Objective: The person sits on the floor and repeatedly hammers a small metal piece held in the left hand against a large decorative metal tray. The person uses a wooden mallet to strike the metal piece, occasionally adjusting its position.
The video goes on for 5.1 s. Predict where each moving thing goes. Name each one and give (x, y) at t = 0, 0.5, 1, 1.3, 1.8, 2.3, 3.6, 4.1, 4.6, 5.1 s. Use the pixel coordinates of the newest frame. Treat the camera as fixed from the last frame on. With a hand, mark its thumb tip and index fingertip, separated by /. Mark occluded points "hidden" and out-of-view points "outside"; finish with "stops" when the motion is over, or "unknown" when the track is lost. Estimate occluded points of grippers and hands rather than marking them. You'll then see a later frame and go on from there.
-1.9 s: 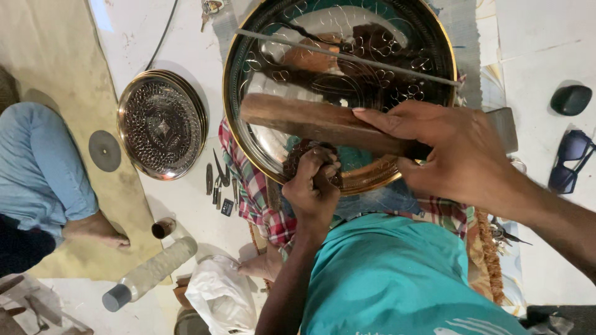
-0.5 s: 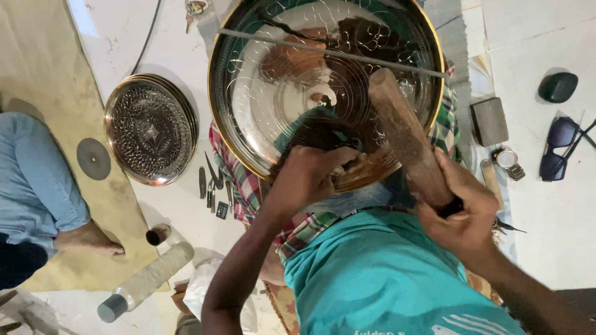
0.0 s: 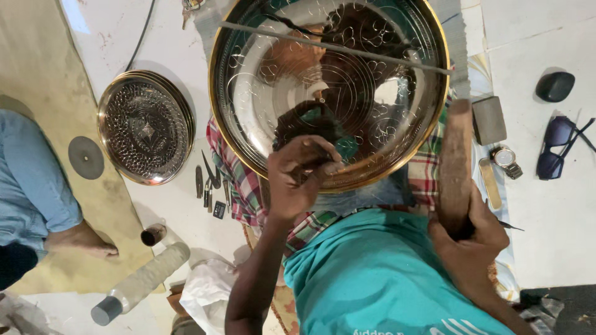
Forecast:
wooden mallet stick: (455, 169) (400, 143) (356, 124) (318, 120) (313, 123) (318, 145) (366, 137) (308, 124) (308, 109) (424, 169)
small metal chisel: (312, 165) (340, 156) (326, 156) (318, 170) (319, 169) (320, 172) (323, 170) (321, 170) (324, 163) (364, 156)
left hand: (335, 162)/(336, 155) (324, 161)/(343, 144) (325, 165)/(331, 151) (320, 174)/(320, 157) (323, 170)/(321, 162) (327, 171)/(323, 158) (331, 163)/(334, 155) (327, 170)/(324, 163) (329, 169)/(330, 158) (355, 173)/(372, 156)
right hand: (434, 216)/(468, 183) (430, 196)/(431, 144) (434, 162)/(388, 115) (398, 145)/(336, 97) (398, 140)/(334, 106) (394, 153)/(313, 116) (443, 160)/(394, 116) (397, 149)/(330, 111) (403, 151)/(341, 102) (439, 218)/(444, 171)

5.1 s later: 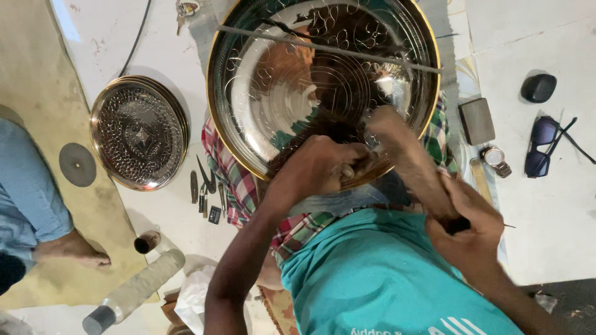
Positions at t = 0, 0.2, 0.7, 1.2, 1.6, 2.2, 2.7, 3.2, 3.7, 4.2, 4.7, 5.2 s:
wooden mallet stick: (417, 169) (439, 183) (464, 165) (423, 152) (433, 156) (457, 113) (380, 105) (359, 114) (434, 152) (445, 164) (421, 145) (352, 102)
small metal chisel: (359, 158) (354, 143) (367, 117) (380, 137) (378, 142) (365, 131) (347, 130) (328, 146) (371, 135) (374, 148) (323, 135) (334, 136)
left hand: (350, 174)/(366, 157) (360, 148)/(374, 141) (347, 127)/(379, 108) (350, 135)/(388, 132) (351, 136)/(388, 135) (344, 139)/(370, 120) (330, 142)/(348, 119) (325, 145)/(327, 129) (345, 146)/(377, 123) (349, 150)/(387, 144) (324, 142)/(331, 128) (326, 151)/(328, 120)
right hand: (434, 217)/(437, 172) (425, 229)/(446, 197) (426, 214)/(438, 187) (409, 202)/(439, 163) (412, 200)/(442, 169) (444, 185)/(465, 131) (430, 154)/(405, 101) (449, 131)/(397, 93) (421, 201)/(443, 160) (417, 198)/(448, 169) (414, 199)/(434, 154) (418, 156)/(399, 98)

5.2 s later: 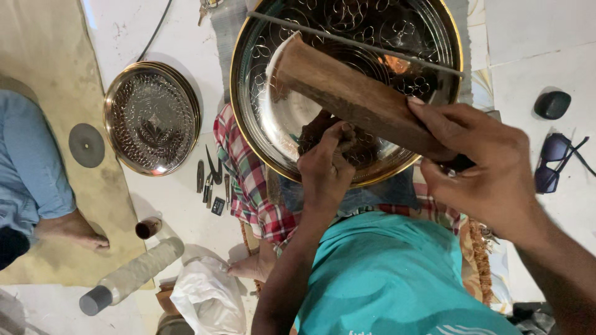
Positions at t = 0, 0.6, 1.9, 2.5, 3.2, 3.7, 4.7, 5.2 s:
wooden mallet stick: (368, 102) (413, 126) (433, 161) (403, 123) (336, 115) (351, 124) (405, 158) (444, 193)
small metal chisel: (345, 136) (366, 135) (373, 137) (355, 140) (330, 152) (335, 156) (367, 154) (352, 140)
left hand: (335, 151)/(341, 120) (343, 150)/(368, 122) (347, 140)/(382, 128) (337, 152)/(356, 127) (328, 157)/(330, 138) (332, 165)/(333, 137) (361, 158)/(381, 146) (348, 143)/(370, 129)
right hand: (430, 160)/(416, 101) (440, 183)/(444, 122) (431, 207)/(454, 169) (457, 174)/(443, 120) (423, 149)/(374, 98) (419, 175)/(386, 108) (428, 210)/(437, 168) (415, 219)/(431, 198)

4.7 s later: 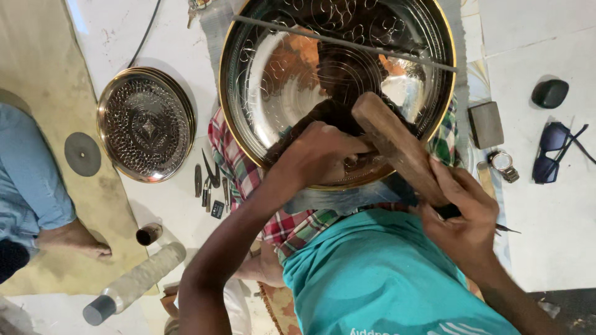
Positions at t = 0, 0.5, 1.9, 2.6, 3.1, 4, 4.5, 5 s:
wooden mallet stick: (403, 154) (444, 186) (357, 129) (343, 132) (330, 132) (398, 117) (427, 179) (431, 185)
small metal chisel: (364, 152) (349, 139) (328, 156) (325, 164) (327, 168) (350, 153) (374, 168) (332, 129)
left hand: (358, 155)/(378, 142) (344, 142)/(366, 127) (324, 162)/(327, 133) (326, 158)/(324, 149) (326, 162)/(326, 151) (338, 175)/(350, 142) (359, 169)/(381, 165) (336, 139)/(346, 127)
right hand: (428, 205)/(435, 162) (416, 214)/(431, 193) (434, 169)/(393, 112) (439, 160)/(370, 112) (426, 162)/(353, 116) (433, 174)/(435, 107) (432, 214)/(453, 182) (427, 217)/(450, 185)

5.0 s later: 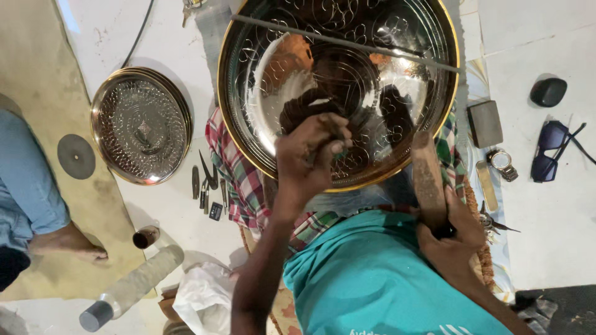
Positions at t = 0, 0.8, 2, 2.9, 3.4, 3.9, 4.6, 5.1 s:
wooden mallet stick: (430, 184) (356, 117) (445, 190) (452, 201) (420, 168) (395, 140) (353, 101) (427, 144)
small metal chisel: (331, 129) (335, 149) (371, 152) (383, 176) (374, 162) (331, 152) (332, 154) (362, 153)
left hand: (335, 140)/(345, 127) (325, 168)/(327, 134) (354, 160)/(380, 141) (353, 166)/(384, 168) (357, 165)/(381, 154) (326, 157)/(332, 148) (330, 161)/(338, 155) (346, 169)/(360, 149)
right hand: (426, 216)/(449, 184) (437, 153)/(402, 103) (429, 232)/(452, 199) (426, 224)/(450, 198) (422, 214)/(444, 177) (424, 194)/(426, 143) (424, 156)/(392, 96) (451, 190)/(454, 132)

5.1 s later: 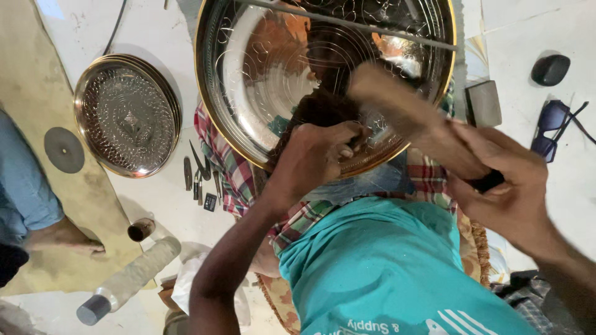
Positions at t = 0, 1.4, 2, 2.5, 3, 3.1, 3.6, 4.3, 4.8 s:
wooden mallet stick: (424, 128) (453, 197) (481, 202) (450, 153) (363, 83) (363, 126) (394, 104) (462, 174) (462, 199)
small metal chisel: (357, 140) (389, 156) (381, 156) (337, 144) (324, 146) (319, 158) (347, 134) (378, 138) (386, 153)
left hand: (341, 156)/(355, 135) (352, 149)/(370, 148) (357, 153)/(393, 150) (330, 148)/(342, 133) (326, 150)/(328, 145) (326, 148)/(330, 146) (336, 147)/(349, 139) (368, 150)/(383, 138) (361, 156)/(374, 146)
right hand: (447, 175)/(451, 115) (444, 231)/(471, 202) (448, 224)/(473, 202) (437, 204)/(463, 161) (422, 143)/(398, 78) (439, 142)/(379, 95) (449, 142)/(410, 85) (463, 214)/(483, 170) (458, 236)/(480, 204)

